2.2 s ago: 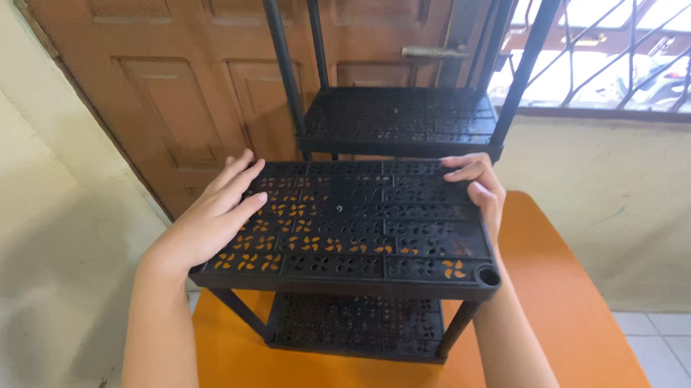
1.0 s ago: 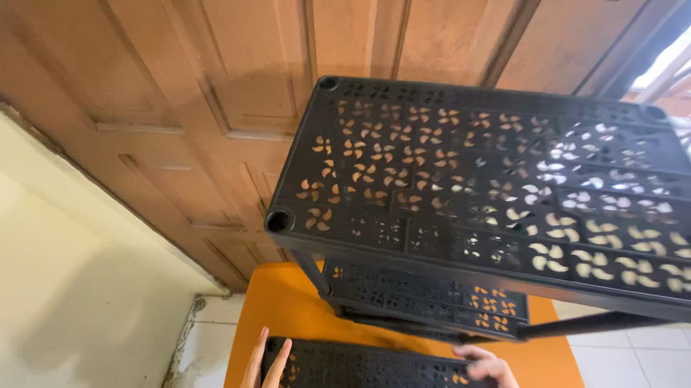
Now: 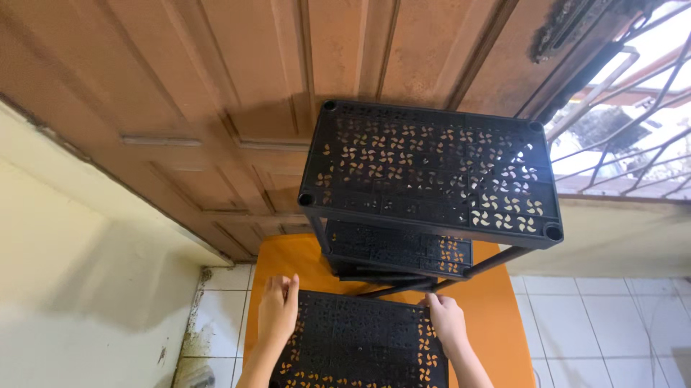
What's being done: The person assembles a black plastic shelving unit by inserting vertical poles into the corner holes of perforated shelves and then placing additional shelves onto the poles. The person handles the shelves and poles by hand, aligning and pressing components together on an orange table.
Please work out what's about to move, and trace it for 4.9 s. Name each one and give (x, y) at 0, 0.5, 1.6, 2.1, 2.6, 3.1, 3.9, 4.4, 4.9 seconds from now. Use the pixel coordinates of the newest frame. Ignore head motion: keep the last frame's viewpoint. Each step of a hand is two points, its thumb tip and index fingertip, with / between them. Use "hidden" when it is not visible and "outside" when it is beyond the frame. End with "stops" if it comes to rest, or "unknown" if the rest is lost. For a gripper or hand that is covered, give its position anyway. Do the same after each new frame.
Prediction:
black perforated plastic shelf: (356, 347) (371, 352) (363, 357) (367, 356) (366, 351) (367, 355) (368, 356) (366, 355) (359, 353)
left hand: (297, 278)/(291, 284) (299, 284)/(300, 311) (277, 339)/(269, 330) (286, 347)/(272, 339) (294, 345)/(273, 338) (278, 319)/(278, 329) (296, 282)/(291, 295) (297, 283)/(290, 295) (306, 345)/(275, 311)
right hand: (430, 293)/(424, 304) (439, 292)/(435, 306) (445, 326)/(452, 310) (449, 336)/(455, 318) (432, 329)/(457, 306) (454, 303)/(450, 306) (435, 284)/(431, 307) (432, 284)/(429, 307) (420, 330)/(446, 297)

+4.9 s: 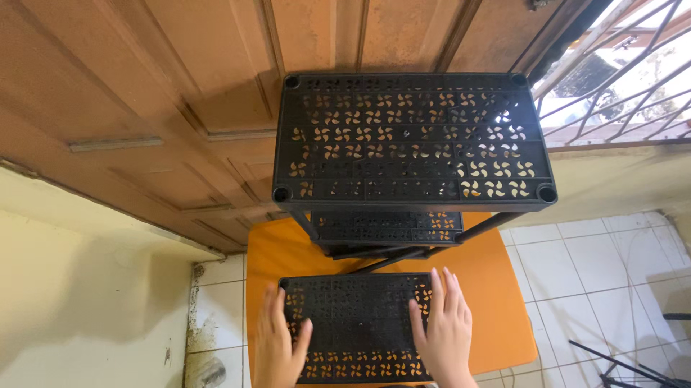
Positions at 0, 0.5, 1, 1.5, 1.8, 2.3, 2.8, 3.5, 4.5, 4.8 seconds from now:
black perforated plastic shelf: (357, 325) (362, 322) (357, 320) (361, 326) (356, 323) (360, 318) (359, 317) (362, 318) (365, 328) (382, 334)
bundle of black poles: (380, 257) (380, 257) (380, 257) (380, 257) (380, 257) (384, 243) (388, 238) (387, 247) (402, 242) (367, 285)
left hand: (307, 320)/(276, 290) (318, 334)/(288, 295) (302, 322)/(285, 293) (302, 334)/(287, 306) (300, 331)/(283, 301) (303, 331)/(284, 304) (302, 329)/(284, 302) (304, 329)/(285, 301) (307, 329)/(292, 300) (342, 338)/(306, 301)
right hand: (414, 303)/(438, 272) (409, 310)/(436, 277) (427, 303)/(446, 270) (430, 254)/(420, 236) (397, 265)/(393, 223) (391, 236)/(385, 202) (391, 222)/(385, 205) (389, 260)/(379, 240) (396, 263)/(404, 240) (369, 299)/(370, 271)

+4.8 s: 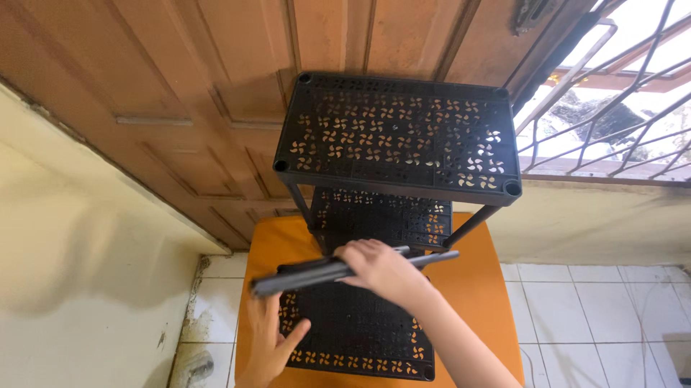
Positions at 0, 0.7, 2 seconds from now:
bundle of black poles: (340, 268) (291, 268) (260, 278)
single black pole: hidden (363, 241) (393, 235)
left hand: (312, 318)/(285, 279) (271, 262)/(277, 264) (226, 262)/(237, 271)
right hand: (340, 281)/(344, 255) (314, 264)/(304, 256) (376, 239)/(386, 232)

